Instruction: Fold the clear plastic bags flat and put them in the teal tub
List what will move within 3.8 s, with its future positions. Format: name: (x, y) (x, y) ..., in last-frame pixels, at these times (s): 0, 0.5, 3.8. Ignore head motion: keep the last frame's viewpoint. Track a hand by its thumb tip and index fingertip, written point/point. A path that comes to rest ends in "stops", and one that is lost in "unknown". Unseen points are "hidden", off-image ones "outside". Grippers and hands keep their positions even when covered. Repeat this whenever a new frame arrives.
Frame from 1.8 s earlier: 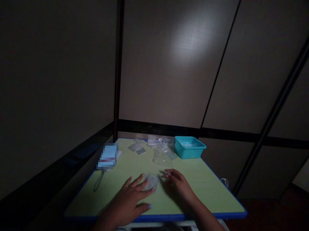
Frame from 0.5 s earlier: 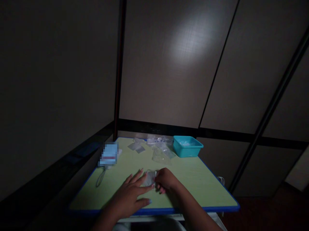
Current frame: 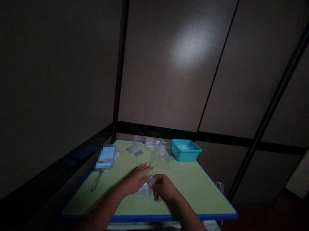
small folded clear plastic bag: (147, 187) (153, 177) (186, 151)
left hand: (149, 179)/(153, 171) (155, 168)/(155, 172) (158, 171)/(160, 168)
right hand: (149, 185)/(152, 186) (157, 174)/(160, 177) (184, 146)/(185, 148)

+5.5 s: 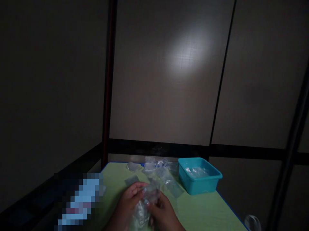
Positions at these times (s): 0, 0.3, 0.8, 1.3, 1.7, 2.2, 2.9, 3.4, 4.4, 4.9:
large thin clear plastic bag: (144, 207) (145, 212) (145, 215) (152, 209) (156, 217) (147, 220) (146, 226) (149, 218) (147, 195) (147, 225)
right hand: (146, 203)/(146, 197) (151, 196)/(154, 202) (152, 196)/(157, 203) (157, 190)/(161, 196) (155, 196)/(158, 199) (152, 206)/(152, 201) (148, 208)/(151, 203) (154, 197)/(151, 197) (159, 192)/(160, 198) (164, 204)/(161, 209)

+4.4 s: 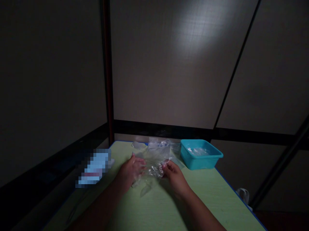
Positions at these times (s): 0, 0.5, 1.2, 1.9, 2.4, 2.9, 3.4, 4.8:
large thin clear plastic bag: (151, 167) (151, 188) (149, 188) (144, 185) (150, 203) (152, 201) (151, 198) (159, 190)
right hand: (162, 165)/(162, 169) (166, 173)/(163, 178) (161, 172)/(164, 159) (165, 173)/(164, 163) (160, 172)/(160, 169) (170, 173)/(169, 175) (173, 172)/(170, 165) (178, 154)/(171, 159)

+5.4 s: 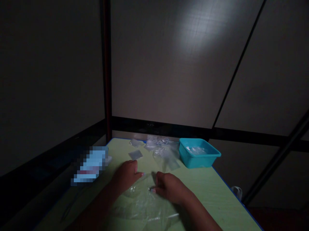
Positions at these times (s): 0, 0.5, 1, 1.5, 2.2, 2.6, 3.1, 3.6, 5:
large thin clear plastic bag: (146, 200) (148, 202) (147, 201) (147, 200) (145, 195) (148, 195) (153, 198) (151, 199) (149, 206)
left hand: (141, 173)/(136, 173) (142, 185)/(140, 174) (141, 164)/(138, 167) unknown
right hand: (156, 190)/(158, 183) (157, 192)/(157, 182) (153, 204)/(146, 189) (149, 197)/(145, 178) (147, 204)/(151, 169) (147, 201)/(150, 169) (166, 203)/(166, 174) (166, 198)/(166, 174) unknown

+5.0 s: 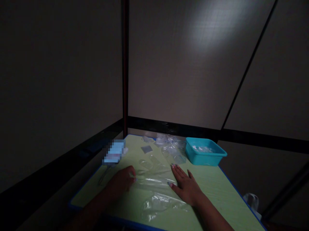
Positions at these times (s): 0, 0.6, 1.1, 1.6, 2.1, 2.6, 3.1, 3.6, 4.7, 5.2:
large thin clear plastic bag: (157, 187) (157, 184) (157, 185) (157, 187) (157, 187) (158, 183) (160, 185) (155, 185) (154, 183) (155, 180)
left hand: (134, 178)/(135, 176) (170, 196)/(166, 175) (144, 188)/(144, 169) outside/(150, 215) (154, 216)/(152, 211) (154, 184)/(153, 184) (157, 187)/(161, 181) unknown

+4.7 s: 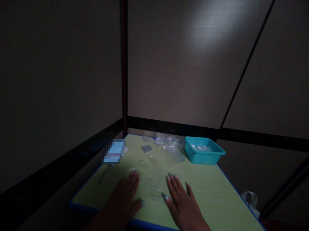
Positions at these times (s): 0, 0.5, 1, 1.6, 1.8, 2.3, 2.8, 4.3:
left hand: (141, 203)/(144, 179) (161, 195)/(159, 174) (145, 179)/(142, 165) (150, 157)/(150, 155) (151, 158)/(152, 157) (154, 154)/(151, 159) unknown

